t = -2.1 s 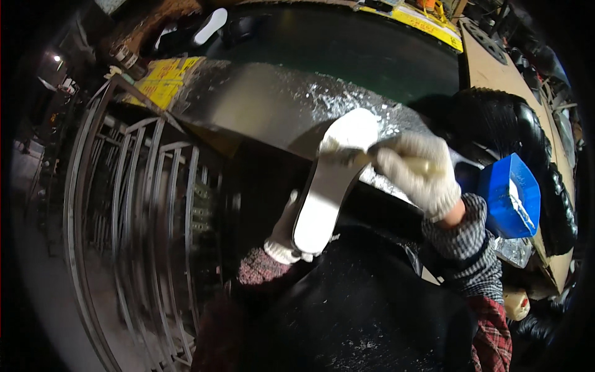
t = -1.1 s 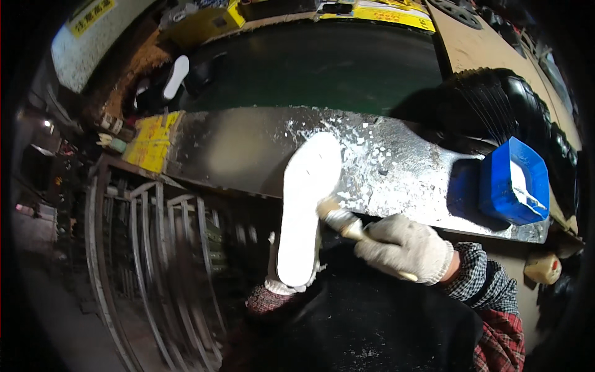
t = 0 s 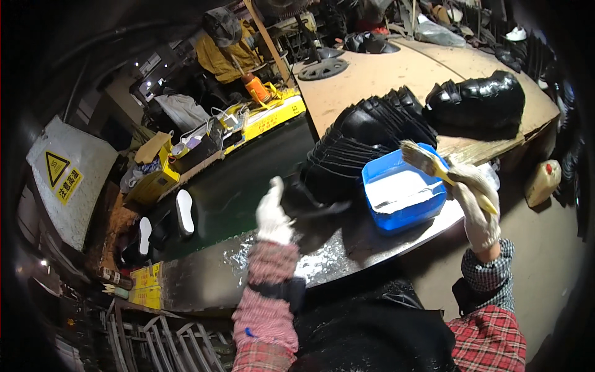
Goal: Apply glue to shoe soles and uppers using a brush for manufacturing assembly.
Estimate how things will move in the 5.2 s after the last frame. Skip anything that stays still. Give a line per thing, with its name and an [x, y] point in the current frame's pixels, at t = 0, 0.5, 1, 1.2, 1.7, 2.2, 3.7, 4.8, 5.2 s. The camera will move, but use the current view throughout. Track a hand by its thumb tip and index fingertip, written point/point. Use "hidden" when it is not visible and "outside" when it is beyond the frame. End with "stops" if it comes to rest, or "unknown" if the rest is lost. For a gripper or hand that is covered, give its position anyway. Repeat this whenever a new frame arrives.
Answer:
wooden-handled glue brush: [443, 172] [434, 184] [401, 194] [285, 237] [263, 234] [294, 286] [327, 247] [277, 251] [297, 244]
black shoe upper: [307, 193] [244, 266] [225, 279] [236, 287] [233, 290] [240, 267] [166, 229] stops
shoe last with white sole: hidden hidden hidden hidden hidden hidden hidden [235, 350] [214, 356]
left hand: [272, 183]/[282, 191] [240, 297]/[236, 286] [230, 283]/[233, 271] [250, 298]/[250, 286] [246, 290]/[246, 279] [245, 271]/[255, 266] [192, 248]/[201, 240] [238, 350]/[243, 348] outside/[251, 361]
right hand: [455, 189]/[449, 174] [438, 180]/[442, 175] [432, 208]/[427, 198] [305, 255]/[295, 238] [273, 244]/[271, 237] [308, 292]/[304, 284] [338, 255]/[336, 241] [283, 259]/[280, 245] [315, 251]/[307, 237]

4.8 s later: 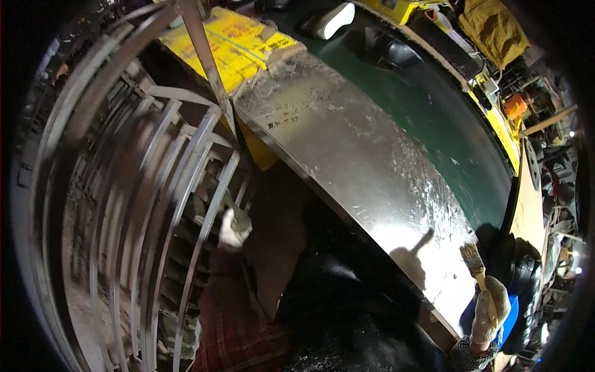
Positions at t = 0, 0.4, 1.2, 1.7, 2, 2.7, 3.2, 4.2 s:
wooden-handled glue brush: [479, 274] [494, 297] [504, 337] [448, 297] [481, 281] [425, 341] [445, 299] hidden
shoe last with white sole: [239, 220] [270, 255] [343, 231] [355, 249] [369, 251] [371, 239] [357, 244] [405, 55]
stack of black shoe uppers: [519, 274] [519, 274] [519, 274] [519, 274] [519, 274] [519, 274] [519, 274] [513, 260]
left hand: [228, 209]/[237, 213] [266, 322]/[284, 287] [355, 276]/[373, 301] [338, 265]/[375, 284] [359, 274]/[391, 284] [373, 268]/[406, 276] [346, 263]/[383, 277] [492, 226]/[486, 234]
right hand: [484, 295]/[489, 281] [493, 314]/[502, 305] [509, 340]/[507, 336] [464, 296]/[458, 287] [477, 291]/[472, 285] [434, 352]/[435, 340] [442, 323]/[442, 312] [532, 263]/[533, 265]

